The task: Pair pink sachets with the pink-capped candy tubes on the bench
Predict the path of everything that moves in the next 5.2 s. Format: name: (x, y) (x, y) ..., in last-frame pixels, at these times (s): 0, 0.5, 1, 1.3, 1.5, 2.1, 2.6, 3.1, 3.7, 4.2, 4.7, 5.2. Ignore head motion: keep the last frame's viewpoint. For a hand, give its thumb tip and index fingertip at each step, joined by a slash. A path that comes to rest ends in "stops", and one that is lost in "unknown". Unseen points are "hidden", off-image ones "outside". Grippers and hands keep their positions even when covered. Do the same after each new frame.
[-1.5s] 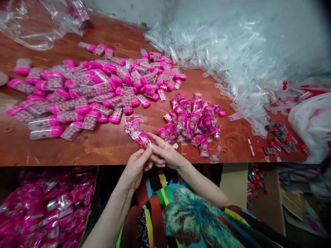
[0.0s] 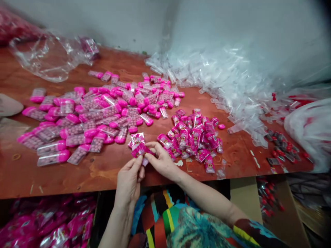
pink-capped candy tube: (147, 119) (146, 118) (144, 128) (150, 161) (151, 167) (157, 163) (157, 165) (156, 161) (154, 165) (155, 163) (156, 166) (153, 161)
pink printed sachet: (140, 149) (138, 148) (134, 149) (136, 150) (140, 153) (142, 154) (144, 154) (146, 155) (142, 152) (147, 154) stops
left hand: (146, 153)/(141, 167) (139, 148)/(133, 162) (134, 148)/(126, 161) (135, 149)/(130, 161) (138, 150)/(134, 164) (139, 149)/(135, 163) (141, 148)/(139, 166) (158, 158)/(155, 165) (153, 155)/(150, 166) (156, 157)/(153, 168) (159, 157)/(155, 166) (160, 156)/(156, 167)
right hand: (142, 154)/(142, 147) (152, 124)/(142, 120) (148, 132)/(146, 129) (145, 158)/(150, 158) (145, 165)/(152, 164) (154, 161)/(157, 163) (152, 161)/(157, 165) (151, 166)/(154, 162) (153, 166)/(149, 157) (153, 165)/(150, 153) (154, 169)/(151, 153) (152, 170)/(151, 151)

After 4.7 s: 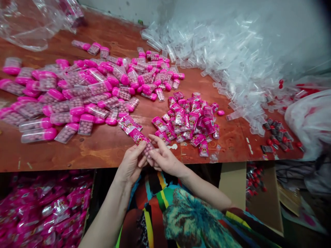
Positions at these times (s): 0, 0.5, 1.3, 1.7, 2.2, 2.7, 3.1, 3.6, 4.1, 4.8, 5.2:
pink-capped candy tube: (147, 148) (145, 143) (150, 144) (150, 140) (150, 140) hidden hidden hidden hidden hidden hidden
pink printed sachet: (139, 137) (140, 138) (150, 144) (150, 140) (150, 140) hidden hidden hidden hidden hidden hidden
pink-capped candy tube: hidden hidden hidden (132, 104) (140, 106) (139, 126) (137, 130) (140, 129) (154, 128) (158, 140) (153, 147)
pink printed sachet: hidden hidden hidden (129, 127) (125, 126) (126, 128) (125, 130) (112, 129) (135, 132) (142, 139) (146, 139)
left hand: (151, 139)/(147, 148) (151, 138)/(148, 150) (147, 142)/(147, 154) (130, 124)/(123, 136) (132, 127)/(124, 136) (134, 131)/(128, 142) (120, 132)/(120, 141) (114, 129)/(109, 136) (144, 137)/(135, 146) (141, 134)/(131, 146) (144, 133)/(137, 149)
right hand: (145, 150)/(144, 137) (143, 152)/(144, 134) (154, 151)/(154, 138) (136, 105)/(132, 106) (138, 115)/(136, 113) (134, 133)/(135, 129) (136, 134)/(130, 129) (136, 133)/(132, 131) (139, 135)/(145, 129) (154, 131)/(155, 134) (150, 141)/(149, 138)

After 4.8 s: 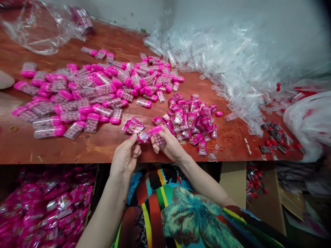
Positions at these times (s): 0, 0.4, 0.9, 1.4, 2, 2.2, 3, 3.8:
pink-capped candy tube: (158, 137) (153, 144) (154, 146) stops
left hand: (142, 131)/(132, 143) (145, 130)/(138, 146) (146, 133)/(146, 143) (155, 139)/(147, 149) (155, 139)/(147, 154) (154, 139)/(146, 152) (150, 137)/(145, 151) (156, 140)/(153, 149)
right hand: (154, 128)/(155, 131) (150, 137)/(150, 136) (151, 139)/(147, 133) (150, 148)/(148, 135) (146, 147)/(144, 133) (146, 152)/(145, 133) (146, 151)/(144, 135) (150, 145)/(145, 137)

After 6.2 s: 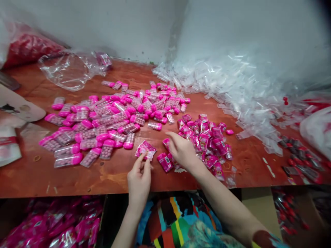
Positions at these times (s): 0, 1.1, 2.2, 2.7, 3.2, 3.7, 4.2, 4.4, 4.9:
pink-capped candy tube: (155, 125) (149, 132) (164, 157) (165, 157) (174, 157) (175, 169) (173, 170) (171, 170) (173, 166)
pink printed sachet: hidden (146, 158) (142, 166) (151, 164) (163, 166) (163, 162) (165, 162) (163, 162) (162, 161)
right hand: (170, 140)/(164, 134) (150, 133)/(147, 131) (155, 163)/(154, 151) (154, 165)/(159, 152) (161, 162)/(167, 154) (173, 166)/(173, 169) (165, 174)/(166, 159) (170, 171)/(164, 162) (173, 174)/(169, 159)

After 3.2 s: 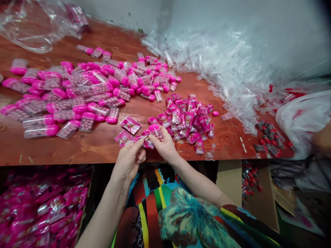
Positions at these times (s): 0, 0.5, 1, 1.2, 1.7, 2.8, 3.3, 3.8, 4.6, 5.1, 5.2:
pink-capped candy tube: (156, 132) (156, 142) (155, 143) (153, 143) (156, 139) (157, 143) (157, 142) (153, 145) (151, 144) (147, 148) (148, 147)
pink printed sachet: (145, 140) (146, 136) (149, 136) (147, 135) (146, 135) (147, 136) (150, 134) (148, 136) (150, 142) (145, 146) (146, 145)
left hand: (151, 138)/(140, 150) (144, 130)/(133, 146) (145, 132)/(138, 144) (144, 132)/(137, 144) (142, 131)/(133, 144) (154, 141)/(147, 144) (155, 140)/(154, 149) (152, 140)/(148, 153) (164, 154)/(158, 160) (152, 145)/(147, 140) (153, 146)/(147, 139)
right hand: (142, 135)/(150, 130) (153, 138)/(155, 143) (145, 147)/(149, 135) (151, 145)/(147, 138) (154, 148)/(152, 135) (151, 150)/(150, 137) (150, 151)/(148, 138) (148, 155)/(147, 140) (154, 148)/(150, 148) (150, 156)/(147, 150) (151, 155)/(148, 150)

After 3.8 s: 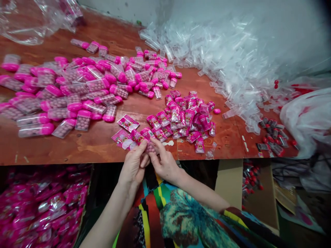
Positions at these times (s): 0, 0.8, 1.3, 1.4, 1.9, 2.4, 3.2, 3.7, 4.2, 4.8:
pink-capped candy tube: (149, 145) (147, 145) (143, 149) (144, 148) (152, 142) (152, 142) (152, 142) hidden hidden hidden
pink printed sachet: (143, 137) (146, 143) (141, 147) (142, 146) (152, 142) (152, 142) (152, 142) hidden hidden hidden
pink-capped candy tube: (110, 113) (110, 113) (110, 113) (110, 113) (110, 113) (110, 113) (110, 113) (110, 113) (110, 117) (121, 121)
pink printed sachet: hidden (123, 138) (123, 138) (123, 138) (123, 138) (124, 136) (113, 140) (117, 128) (101, 134) (106, 134)
left hand: (150, 139)/(147, 152) (162, 154)/(156, 160) (150, 145)/(145, 139) (151, 145)/(145, 138) (145, 142)/(142, 137) (125, 144)/(120, 137) (112, 141)/(105, 139) (119, 135)/(116, 146) (106, 131)/(96, 145) (106, 125)/(99, 139)
right hand: (146, 154)/(146, 139) (152, 148)/(149, 147) (148, 156)/(146, 149) (149, 154)/(146, 149) (174, 143)/(178, 130) (125, 141)/(124, 132) (127, 137)/(126, 132) (120, 135)/(114, 131) (115, 118)/(106, 121) (113, 120)/(110, 119)

